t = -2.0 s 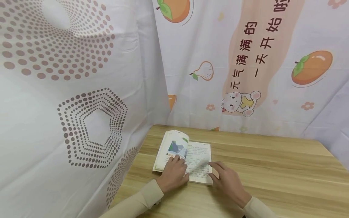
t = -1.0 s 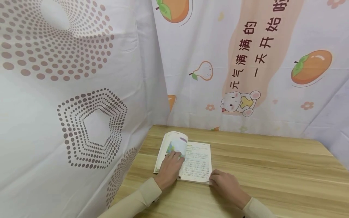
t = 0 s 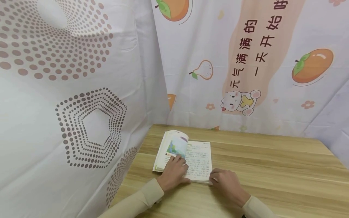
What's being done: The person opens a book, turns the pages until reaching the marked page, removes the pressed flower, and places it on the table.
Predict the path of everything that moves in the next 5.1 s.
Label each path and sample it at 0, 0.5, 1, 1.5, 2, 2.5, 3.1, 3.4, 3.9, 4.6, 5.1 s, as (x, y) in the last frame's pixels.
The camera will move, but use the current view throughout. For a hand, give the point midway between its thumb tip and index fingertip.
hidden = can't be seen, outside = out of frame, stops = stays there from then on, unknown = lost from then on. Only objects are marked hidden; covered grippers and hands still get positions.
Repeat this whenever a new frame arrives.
left hand: (187, 179) (185, 173) (181, 155) (181, 167) (185, 172) (186, 176) (183, 167) (181, 156) (179, 166) (182, 171) (187, 177)
right hand: (210, 182) (209, 174) (209, 181) (209, 181) (209, 181) (209, 180) (210, 176) (209, 181) stops

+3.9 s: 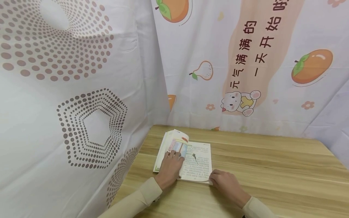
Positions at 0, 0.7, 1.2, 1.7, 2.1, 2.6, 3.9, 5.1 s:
left hand: (179, 166) (183, 171) (187, 177) (182, 166) (181, 164) stops
right hand: (210, 182) (209, 182) (210, 182) (208, 178) (204, 172) (198, 167) (199, 163) (203, 162)

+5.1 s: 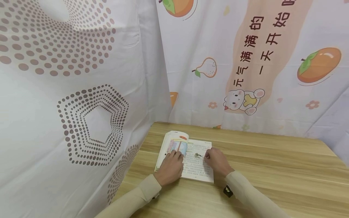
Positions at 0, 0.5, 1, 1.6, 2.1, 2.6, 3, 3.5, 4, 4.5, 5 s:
small pressed flower: (198, 156) (204, 154) (211, 153) (219, 153) (225, 154) (231, 156) (233, 158) (234, 161) stops
left hand: (181, 162) (181, 161) (181, 161) (181, 161) (181, 161) (181, 161) (181, 162) (181, 161) (181, 161) (178, 159) (174, 157)
right hand: (205, 161) (211, 160) (218, 159) (226, 160) (232, 161) (238, 164) (240, 165) (242, 169) (242, 170) (243, 171) (227, 174)

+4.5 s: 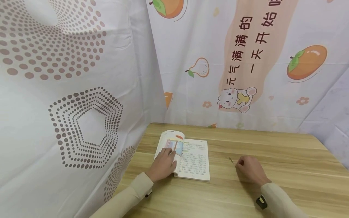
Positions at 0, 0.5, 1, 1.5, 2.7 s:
purple-covered illustrated book: (181, 156) (181, 155) (182, 156) (182, 154) (194, 159)
left hand: (174, 158) (170, 157) (167, 157) (162, 153) (197, 176)
right hand: (238, 168) (223, 172) (207, 182) (209, 183) (211, 184)

